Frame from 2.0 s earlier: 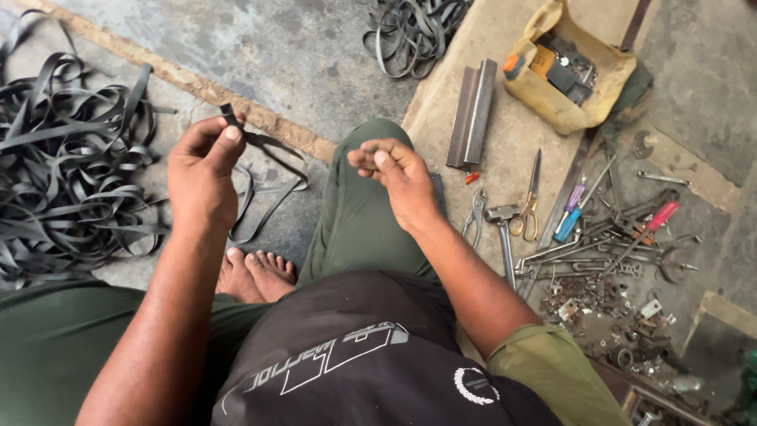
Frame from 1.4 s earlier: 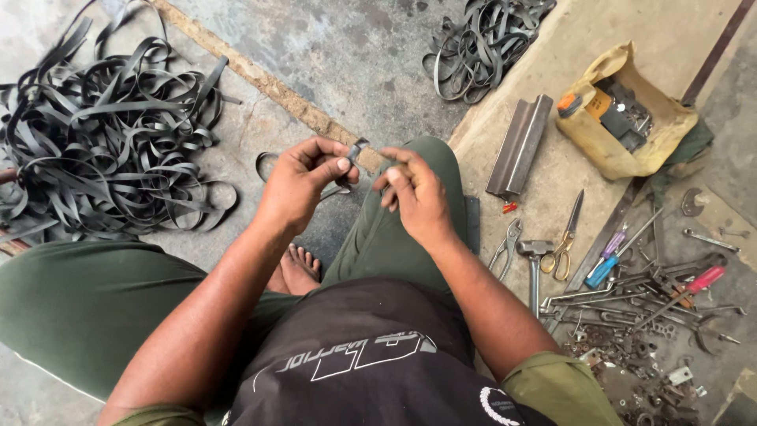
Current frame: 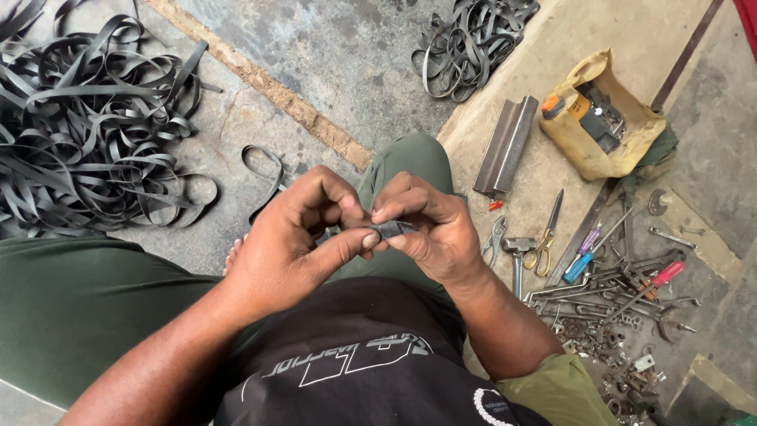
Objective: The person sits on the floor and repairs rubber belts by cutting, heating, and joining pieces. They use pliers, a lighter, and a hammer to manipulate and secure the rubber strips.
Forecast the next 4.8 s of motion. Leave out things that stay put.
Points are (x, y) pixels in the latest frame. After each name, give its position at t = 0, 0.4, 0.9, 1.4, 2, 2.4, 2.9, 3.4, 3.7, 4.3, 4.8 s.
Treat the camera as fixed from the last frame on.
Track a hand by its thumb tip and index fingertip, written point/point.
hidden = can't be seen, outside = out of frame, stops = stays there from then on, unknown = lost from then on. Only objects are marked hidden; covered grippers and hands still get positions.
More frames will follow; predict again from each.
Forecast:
black rubber strip: (381, 230) (378, 222) (381, 212) (384, 199) (374, 212) (371, 215) (345, 187) (344, 195) (344, 199) (344, 200) (354, 180)
left hand: (364, 237)/(352, 216) (359, 229)/(346, 212) (360, 222)/(356, 207) (369, 208)/(365, 202) (361, 216)/(360, 206) (362, 217)/(357, 210) (331, 198)/(342, 182) (333, 203)/(344, 197) (333, 205)/(346, 199) (335, 208)/(345, 202) (351, 194)/(347, 191)
right hand: (394, 245)/(382, 220) (393, 235)/(377, 216) (387, 231)/(379, 206) (390, 210)/(387, 190) (378, 218)/(377, 206) (375, 221)/(375, 206) (376, 197)/(373, 186) (357, 196)/(359, 188) (356, 197)/(358, 188) (355, 199)/(362, 192) (363, 179)/(372, 167)

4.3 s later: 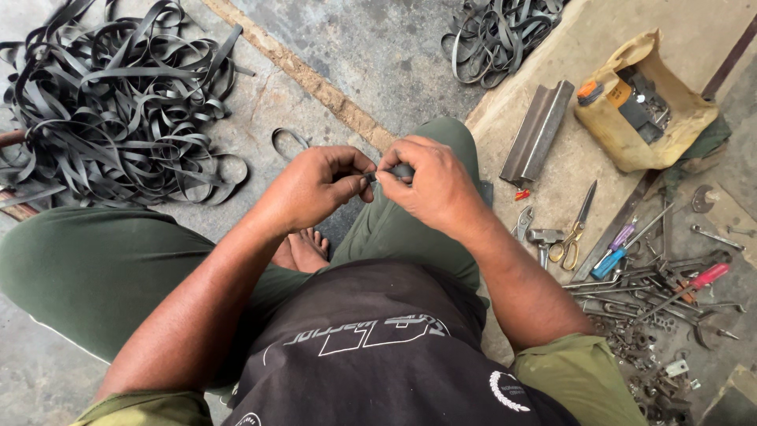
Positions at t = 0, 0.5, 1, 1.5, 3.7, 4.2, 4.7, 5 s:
black rubber strip: (371, 178) (381, 161) (386, 153) (455, 76) (548, 73) stops
steel hammer: (544, 248) hidden hidden hidden hidden hidden (532, 169) (537, 169)
left hand: (362, 185)/(373, 180) (378, 173)/(375, 170) (365, 151)/(365, 149) (419, 93)/(416, 95) (523, 160)/(500, 147) (526, 156)/(504, 150) (519, 158)/(506, 155) (524, 159)/(516, 154)
right hand: (382, 176)/(389, 170) (390, 161)/(400, 149) (390, 169)/(394, 158) (582, 11)/(586, 8) unknown

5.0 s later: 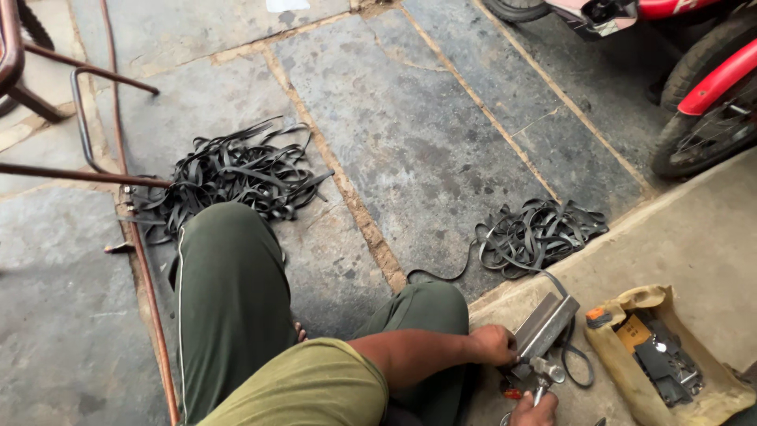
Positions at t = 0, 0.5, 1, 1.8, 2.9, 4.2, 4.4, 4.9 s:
black rubber strip: (558, 286) (556, 283) (557, 284) (555, 281) (563, 288) (417, 275) (404, 280) (390, 274)
steel hammer: (544, 381) (543, 389) (537, 377) (534, 375) outside hidden hidden hidden
left hand: (524, 360)/(519, 352) (514, 354)/(510, 356) (511, 357)/(503, 358) (513, 357)/(506, 358) (533, 354)/(523, 347) (414, 293)/(418, 288) (401, 289)/(399, 289) (387, 287)/(387, 291)
right hand: (528, 386)/(543, 393) (523, 397)/(536, 400) (515, 387)/(529, 391) (514, 389)/(527, 396) outside (429, 277)/(417, 282) (415, 275)/(412, 278) (399, 261)/(393, 266)

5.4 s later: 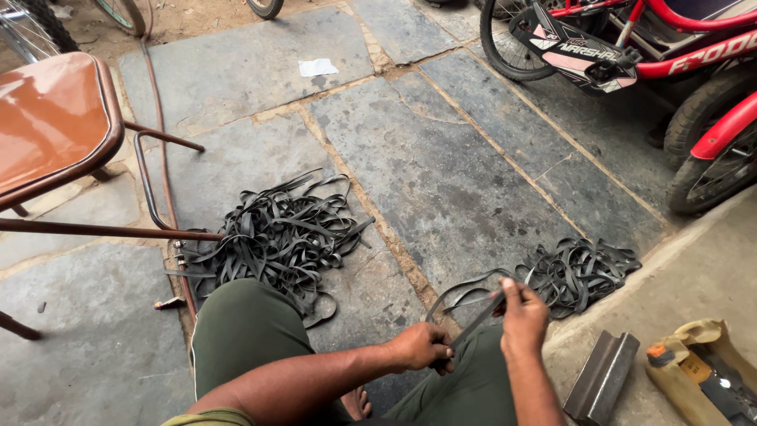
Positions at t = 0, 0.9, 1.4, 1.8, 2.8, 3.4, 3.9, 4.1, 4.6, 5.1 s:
black rubber strip: (475, 322) (446, 301) (462, 304) (477, 287) (506, 276) (433, 298) (490, 275) (481, 271) (431, 303) (486, 284)
left hand: (452, 349)/(449, 356) (437, 320)/(443, 308) (441, 324)/(443, 326) (443, 323)/(446, 324) (440, 324)/(442, 328) (436, 310)/(442, 292) (445, 312)/(444, 316) (439, 307)/(441, 309) (428, 307)/(436, 281) (437, 323)/(441, 324)
right hand: (508, 282)/(502, 281) (473, 287)/(465, 302) (483, 272)/(479, 284) (514, 237)/(507, 245) (602, 212)/(581, 227) (445, 291)/(441, 300) (547, 229)/(537, 230) (533, 230)/(523, 232) (441, 292)/(434, 299) (533, 243)/(524, 242)

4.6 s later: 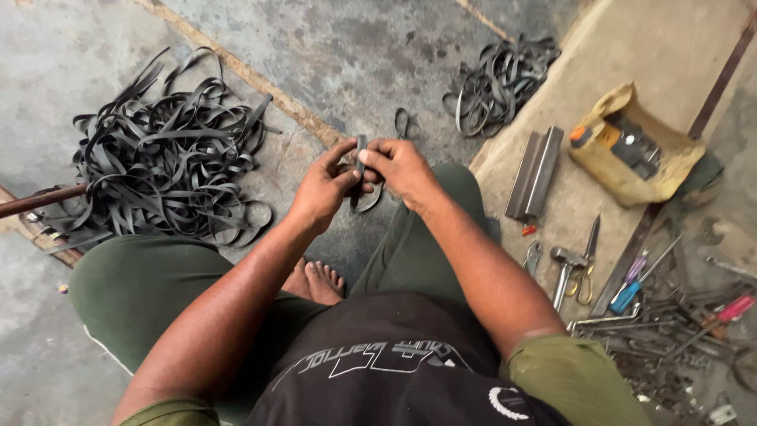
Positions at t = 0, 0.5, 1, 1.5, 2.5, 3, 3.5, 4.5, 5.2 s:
black rubber strip: (360, 166) (408, 123) (403, 130) (381, 149) (404, 147) (383, 168) (374, 168) (367, 175) (365, 166)
left hand: (357, 171)/(358, 141) (372, 184)/(376, 183) (374, 189)/(379, 178) (367, 175)/(371, 162) (378, 192)/(381, 184) (370, 182)/(371, 179) (368, 179)/(370, 176) (369, 166)/(368, 165) (354, 144)/(371, 168)
right hand: (365, 150)/(361, 160) (447, 53)/(437, 56) (426, 63)/(416, 68) (392, 114)/(387, 112) (424, 108)/(424, 99) (415, 114)/(411, 114) outside (372, 160)/(374, 154) (369, 153)/(370, 147)

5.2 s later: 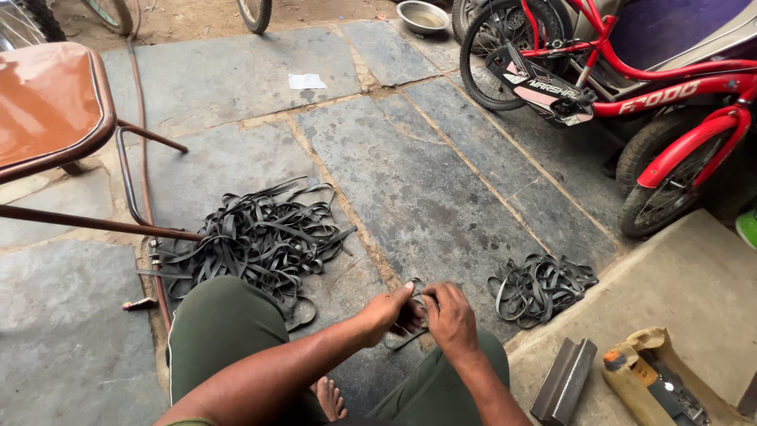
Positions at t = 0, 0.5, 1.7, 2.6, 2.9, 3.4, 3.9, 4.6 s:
black rubber strip: (416, 308) (416, 298) (415, 301) (389, 320) (394, 337) (401, 304) (410, 309) (409, 308)
left hand: (414, 288)/(419, 312) (421, 302)/(428, 292) (426, 306)/(433, 286) (426, 204)/(291, 48) (464, 304)/(446, 300) (419, 318)/(417, 309) (422, 323)/(425, 318) (417, 322)/(422, 313)
right hand: (425, 298)/(427, 294) (431, 320)/(426, 310) (426, 307)/(429, 308) (418, 320)/(416, 324) (413, 325)/(414, 327) (416, 320)/(413, 325) (421, 321)/(417, 327) (421, 326)/(418, 324)

